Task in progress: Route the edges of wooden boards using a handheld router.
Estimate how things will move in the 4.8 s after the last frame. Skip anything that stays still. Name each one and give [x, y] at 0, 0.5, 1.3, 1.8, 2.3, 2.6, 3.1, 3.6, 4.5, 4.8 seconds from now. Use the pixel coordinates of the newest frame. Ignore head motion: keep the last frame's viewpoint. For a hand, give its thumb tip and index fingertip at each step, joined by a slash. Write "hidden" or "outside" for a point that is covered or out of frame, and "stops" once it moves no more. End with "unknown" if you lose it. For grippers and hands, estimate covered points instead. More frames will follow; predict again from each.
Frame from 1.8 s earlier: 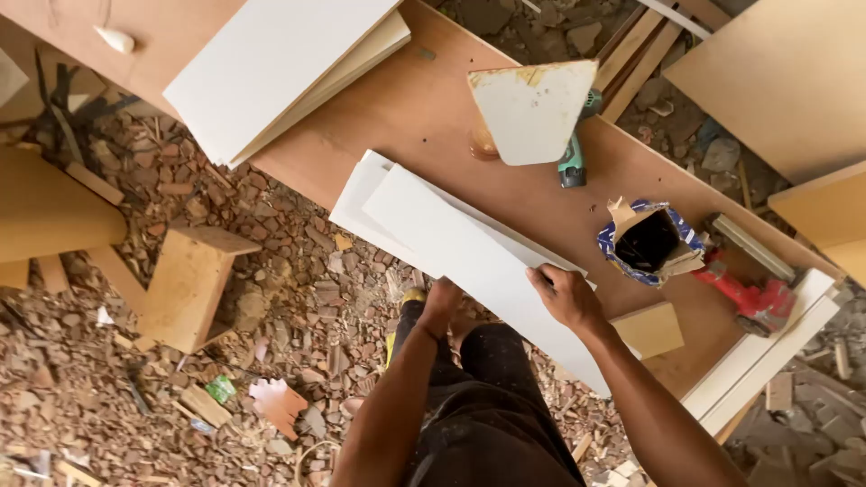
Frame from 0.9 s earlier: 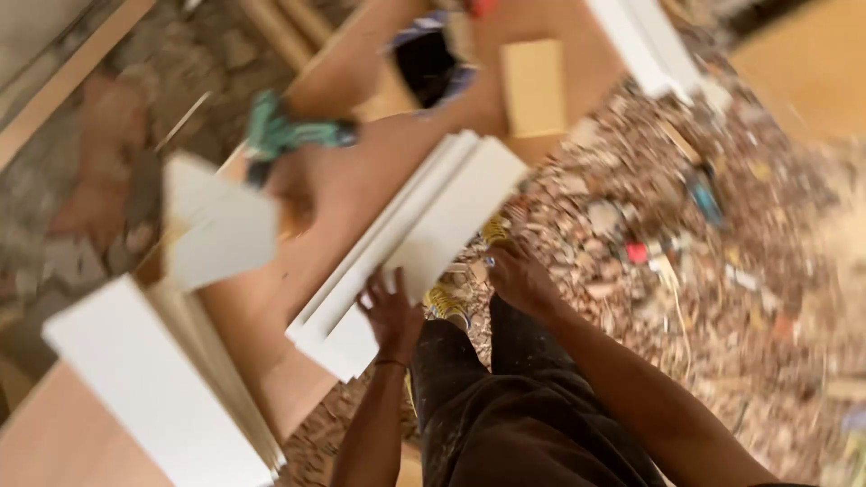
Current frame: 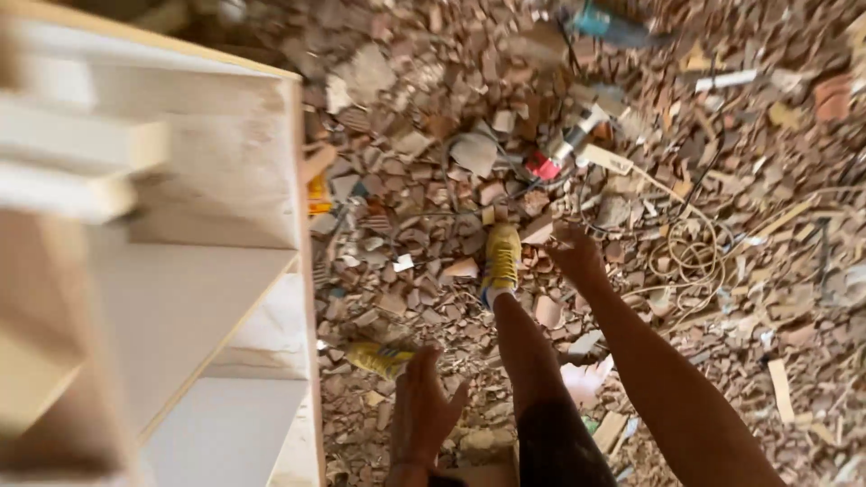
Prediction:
red and silver handheld router: [560, 150] [522, 131] [516, 247] outside outside outside outside outside outside outside
left hand: [464, 381]/[435, 346] [502, 187]/[483, 155] [523, 244]/[485, 216] outside outside outside outside outside outside outside
right hand: [545, 248]/[558, 232] [513, 126]/[541, 117] [503, 295]/[540, 238] outside/[451, 480] outside outside outside outside outside outside

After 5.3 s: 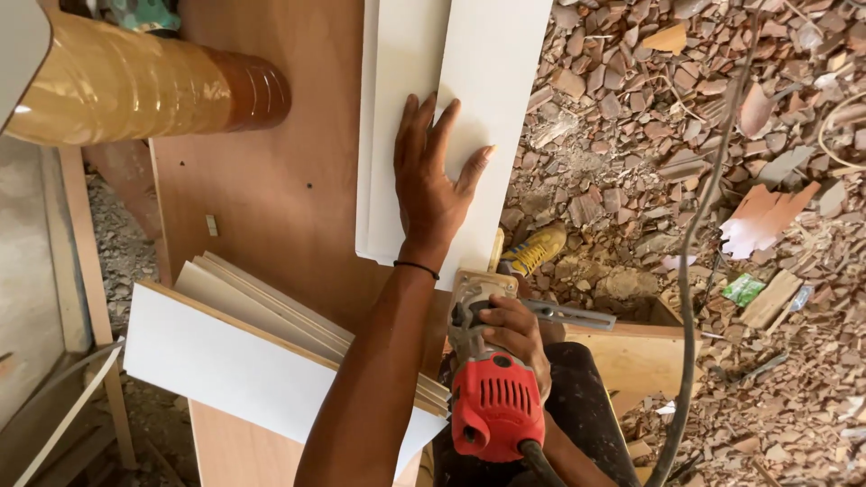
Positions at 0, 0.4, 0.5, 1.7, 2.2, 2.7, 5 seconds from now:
red and silver handheld router: [491, 379] [494, 370] [496, 371] outside hidden hidden [568, 107]
narrow white laminated board: [484, 101] [482, 107] [482, 108] [496, 41] [499, 18] [491, 51] [487, 53]
left hand: [491, 148]/[455, 101] [484, 144]/[454, 98] [481, 144]/[452, 98] [466, 139]/[457, 89] [473, 139]/[459, 90] [472, 138]/[460, 90] [468, 133]/[455, 82]
right hand: [454, 363]/[482, 331] [462, 358]/[488, 318] [463, 355]/[488, 316] outside unknown

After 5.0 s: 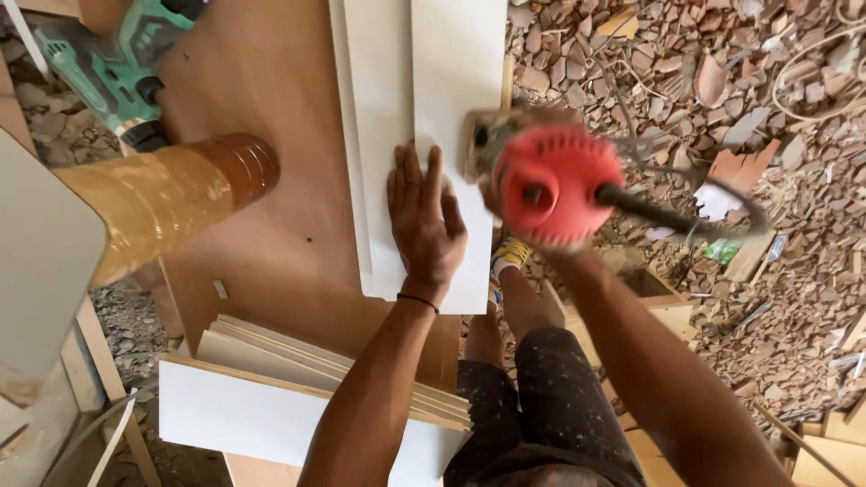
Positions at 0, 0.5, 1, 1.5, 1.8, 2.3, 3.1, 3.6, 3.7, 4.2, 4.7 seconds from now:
red and silver handheld router: [539, 173] [586, 73] outside [694, 347] [697, 364] [670, 384] [665, 380] [608, 362] [614, 361] [615, 345] [619, 307]
narrow white laminated board: [457, 115] [455, 99] [453, 107] [442, 129] [432, 133] [406, 214] [378, 265] stops
left hand: [450, 186]/[432, 145] [499, 212]/[443, 152] [496, 209]/[445, 153] [472, 209]/[431, 156] [459, 206]/[429, 165] [411, 275]/[397, 237] [486, 287]/[504, 227] [493, 279]/[489, 208] stops

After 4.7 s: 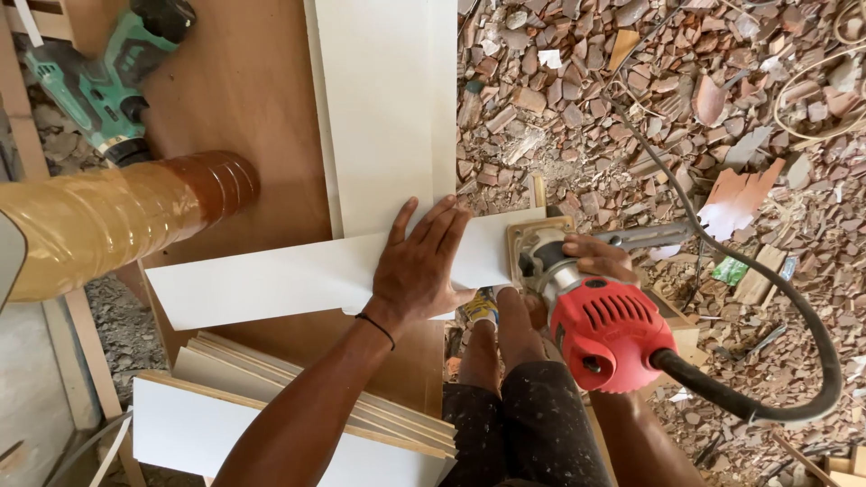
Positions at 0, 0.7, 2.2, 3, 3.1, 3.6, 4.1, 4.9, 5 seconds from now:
red and silver handheld router: [590, 314] [586, 232] [576, 194] [717, 389] [719, 392] [745, 411] [734, 414] [655, 416] [617, 424]
narrow white laminated board: [352, 271] [351, 269] [347, 276] [360, 285] [369, 296] [414, 308] [400, 269] [429, 203] [431, 199]
left hand: [472, 290]/[466, 211] [472, 290]/[462, 207] [471, 288]/[461, 211] [550, 284]/[543, 259] [557, 309]/[556, 287] [578, 415]/[573, 402] [517, 423]/[509, 416] [473, 241]/[433, 197] [471, 220]/[414, 174]
right hand: [524, 299]/[585, 259] [515, 289]/[573, 248] [519, 225]/[550, 182] [658, 375]/[697, 350] [661, 379]/[698, 355] [687, 393]/[723, 374] [680, 398]/[720, 377] [603, 395]/[644, 372] [584, 410]/[608, 366]

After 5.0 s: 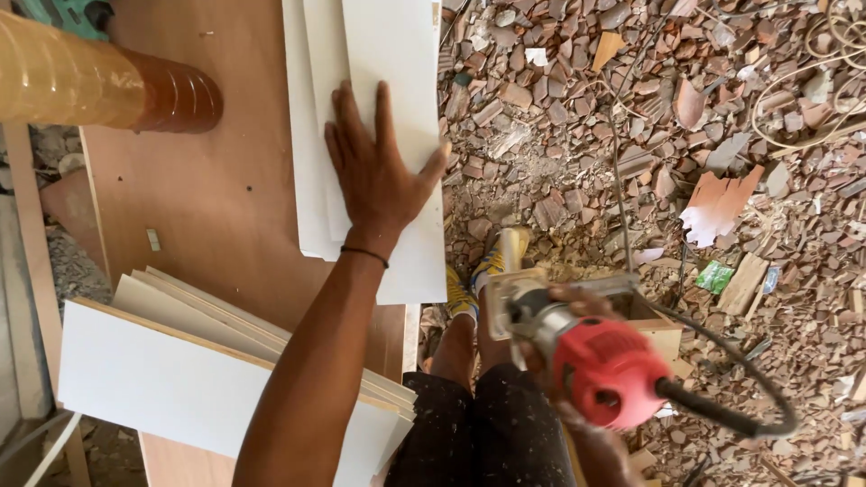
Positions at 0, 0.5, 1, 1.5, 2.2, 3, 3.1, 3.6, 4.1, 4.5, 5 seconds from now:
red and silver handheld router: [582, 352] [463, 363] [446, 355] [456, 326] [478, 139] outside outside outside outside [480, 43] [449, 347]
narrow white laminated board: [396, 115] [409, 99] [410, 91] [410, 74] [415, 37] [415, 36] [418, 39] [414, 36] [408, 42] [406, 34] [405, 71]
left hand: [439, 146]/[379, 81] [455, 126]/[386, 53] [440, 112]/[373, 54] [418, 104]/[369, 55] [393, 102]/[383, 54] [447, 124]/[380, 48] [448, 129]/[382, 51] [449, 128]/[384, 48] [444, 123]/[382, 47] [394, 104]/[386, 53] [392, 97]/[388, 56]
right hand: [547, 336]/[574, 294] [421, 336]/[471, 311] [405, 333]/[448, 307] [410, 300]/[457, 270] [427, 137]/[470, 90] outside outside outside outside [431, 70]/[480, 8] [418, 346]/[451, 312]

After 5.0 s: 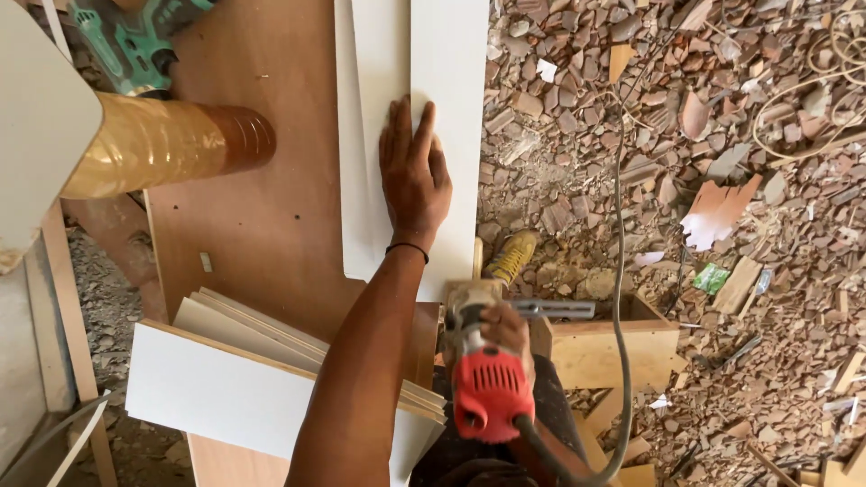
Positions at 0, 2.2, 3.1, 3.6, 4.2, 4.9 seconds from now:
red and silver handheld router: [486, 369] hidden [677, 277] [700, 282] [656, 273] [590, 249]
narrow white laminated board: [445, 115] [450, 86] [445, 111] [375, 206] [372, 214] [353, 216]
left hand: [432, 138]/[431, 102] [482, 170]/[436, 105] [475, 158]/[429, 107] [364, 249]/[376, 184] [467, 229]/[491, 166] [464, 226]/[476, 162]

